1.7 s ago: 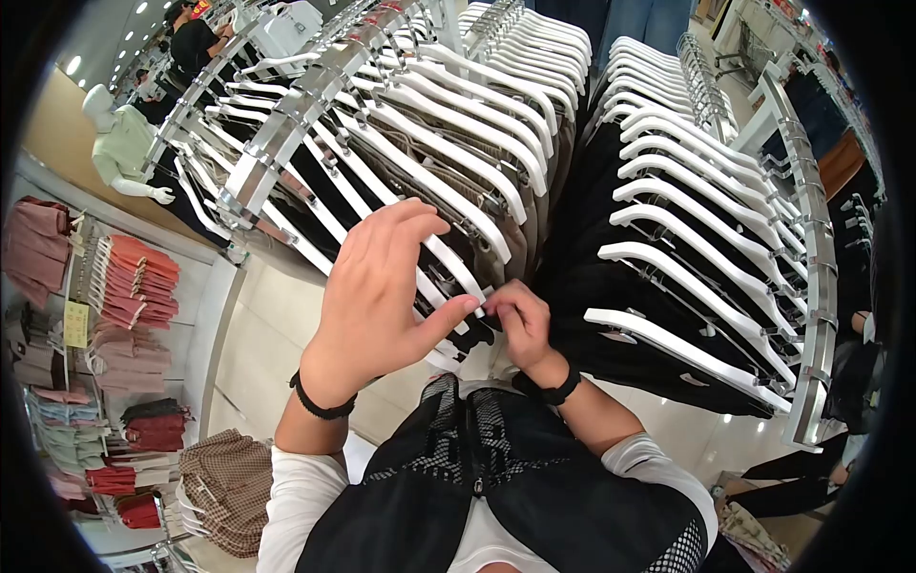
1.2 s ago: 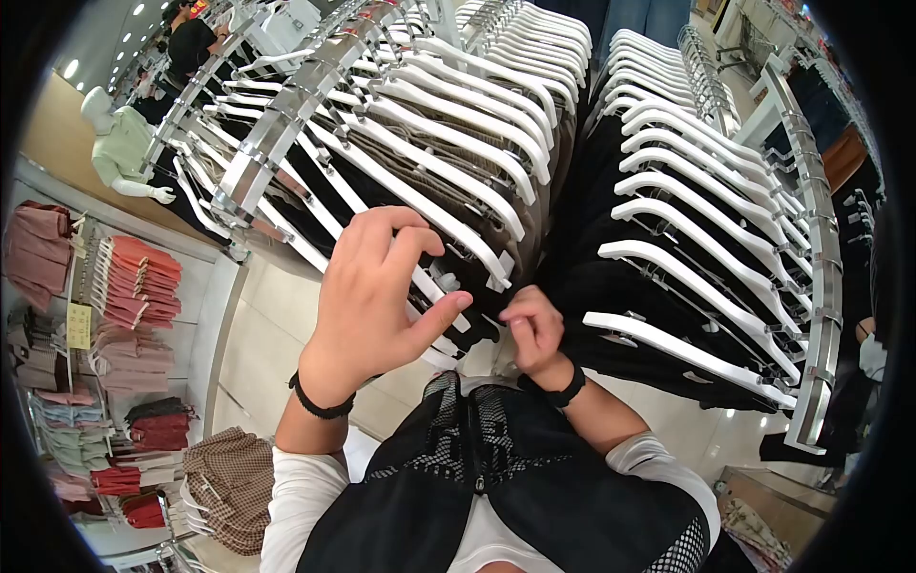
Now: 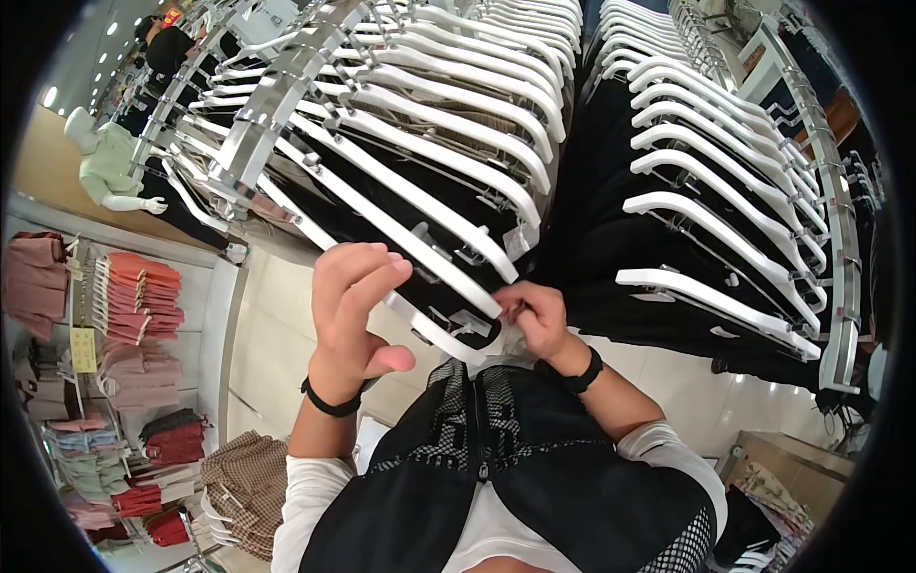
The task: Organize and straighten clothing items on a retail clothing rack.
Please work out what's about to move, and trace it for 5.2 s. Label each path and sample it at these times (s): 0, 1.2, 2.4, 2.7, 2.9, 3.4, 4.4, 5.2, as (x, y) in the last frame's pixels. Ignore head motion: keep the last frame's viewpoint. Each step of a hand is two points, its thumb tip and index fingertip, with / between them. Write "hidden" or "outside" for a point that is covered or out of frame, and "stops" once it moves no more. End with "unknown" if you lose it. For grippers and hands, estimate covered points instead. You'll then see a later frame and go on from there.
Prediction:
black trousers with white label on white hanger: (358, 272) (381, 230) (361, 234) (372, 232) (372, 232) (327, 240) (363, 244) (368, 348)
black trousers with gold clasp on white hanger: (389, 236) (378, 185) stops
left hand: (426, 373)/(404, 269) (251, 227)/(245, 201) (290, 222)/(264, 187) (298, 222)/(278, 187) (302, 222)/(290, 192) (275, 231)/(241, 205) (253, 251)/(305, 207) (343, 326)/(309, 280)
right hand: (521, 312)/(494, 299) (506, 328)/(505, 304) (511, 336)/(504, 324) (518, 336)/(513, 322) (512, 340)/(508, 321) (509, 341)/(553, 303) (537, 355)/(541, 300) (553, 331)/(565, 283)

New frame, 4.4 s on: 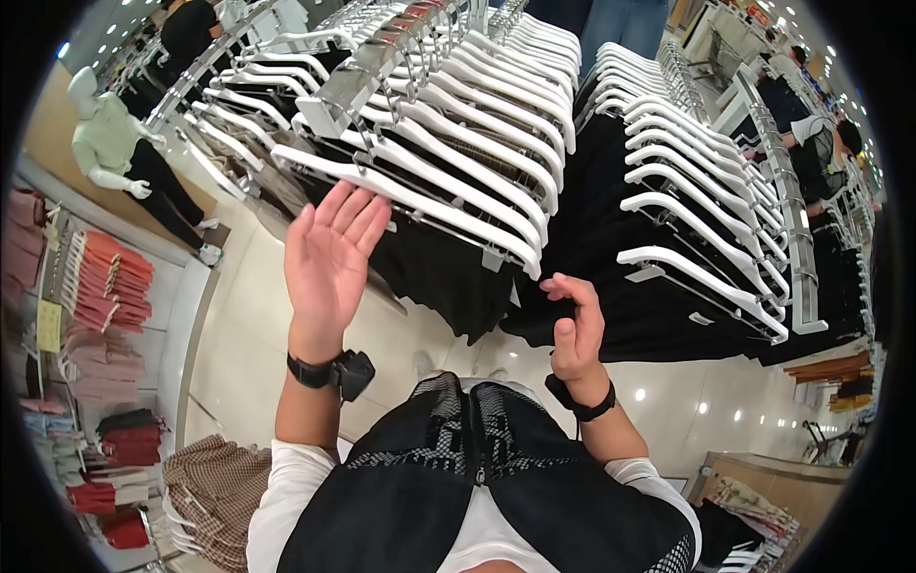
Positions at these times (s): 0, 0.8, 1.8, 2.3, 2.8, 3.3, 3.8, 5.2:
black trousers with white label on white hanger: (401, 218) (384, 325) (313, 289) (304, 287) (345, 322) (423, 332) (406, 372) (272, 353)
black trousers with gold clasp on white hanger: (415, 172) (415, 172) (397, 175) (423, 195) (408, 286) (449, 311) (419, 345) (285, 385)
left hand: (301, 205)/(353, 176) (365, 298)/(333, 253) (309, 255)/(279, 257) (321, 253)/(285, 220) (369, 284)/(331, 253) (422, 294)/(406, 283) (375, 320)/(352, 334) (262, 331)/(248, 336)
right hand: (556, 319)/(556, 276) (569, 298)/(579, 258) (459, 206)/(465, 193) (515, 255)/(517, 253) (484, 321)/(495, 324) (512, 356)/(526, 336) (543, 368)/(542, 338) (424, 307)/(433, 305)

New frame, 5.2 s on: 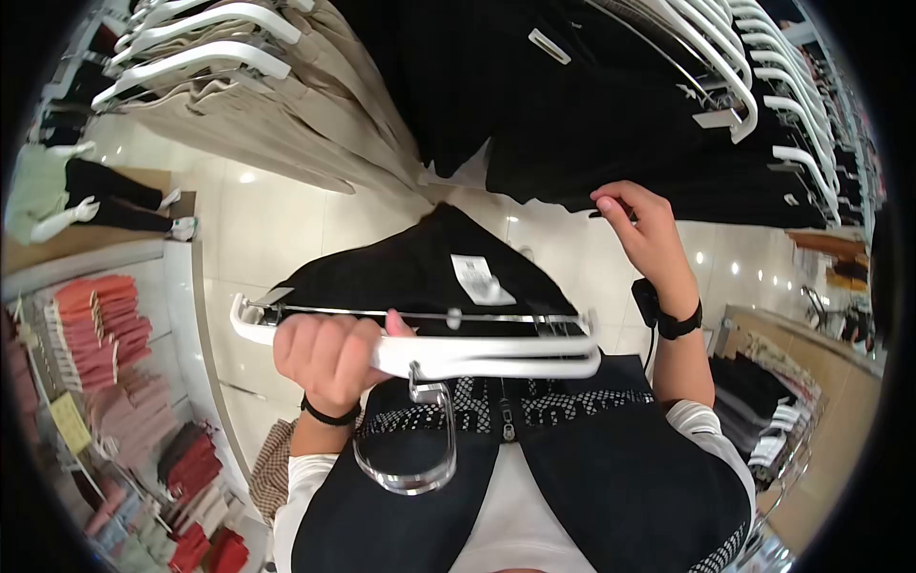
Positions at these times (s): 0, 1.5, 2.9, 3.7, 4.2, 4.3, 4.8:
black trousers with white label on white hanger: (422, 337) (600, 291) (524, 177) (655, 122) (623, 73) (630, 74) (636, 86)
black trousers with gold clasp on white hanger: (429, 364) (569, 257) (638, 49) (585, 4) (642, 41) stops
left hand: (383, 310)/(366, 329) (557, 254)/(556, 278) (514, 118)/(477, 136) (653, 30)/(612, 39) (588, 13)/(562, 2) (588, 9)/(565, 2) (520, 146)/(531, 100)
right hand: (598, 201)/(598, 196) (713, 272)/(727, 209) (769, 125)/(791, 119) (734, 84)/(744, 66) (800, 174)/(803, 157) (792, 179)/(796, 161) (732, 199)/(734, 179)

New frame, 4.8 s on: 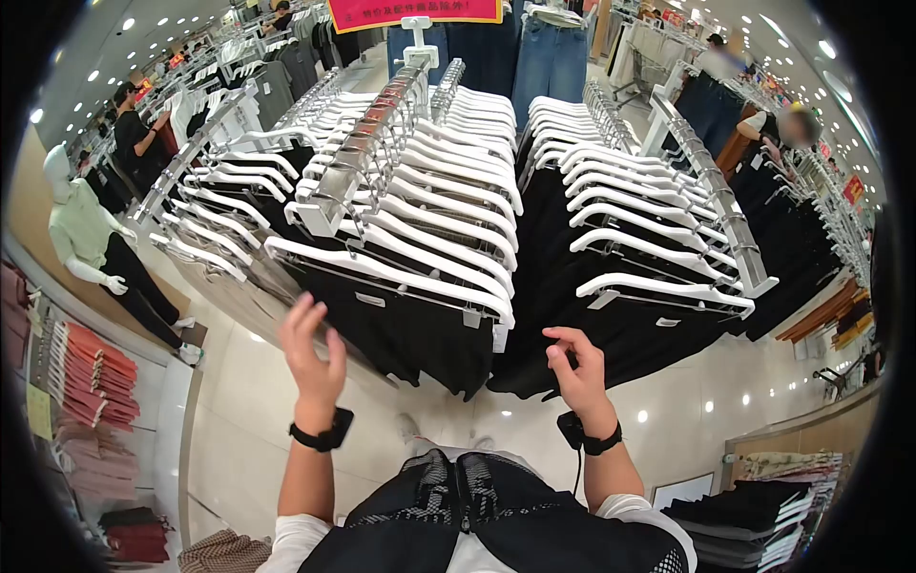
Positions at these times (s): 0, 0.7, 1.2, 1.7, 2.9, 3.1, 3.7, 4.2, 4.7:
black trousers on white clip hanger: (667, 307) (667, 307) (667, 307) (667, 307) (666, 306) (669, 302) (612, 346) (700, 306) (704, 299)
left hand: (335, 336)/(327, 312) (424, 379)/(425, 379) (482, 401)/(480, 401) (557, 371)/(559, 342) (561, 315)/(563, 310) (565, 305)/(562, 307) (572, 331)/(544, 322) (714, 347)/(717, 327) (738, 321)/(732, 304)
right hand: (546, 351)/(543, 334) (535, 381)/(540, 358) (583, 410)/(592, 391) (672, 405)/(677, 387) (743, 310)/(744, 291) (743, 309)/(742, 283) (752, 319)/(741, 286) (739, 308)/(735, 269) (748, 287)/(732, 257)

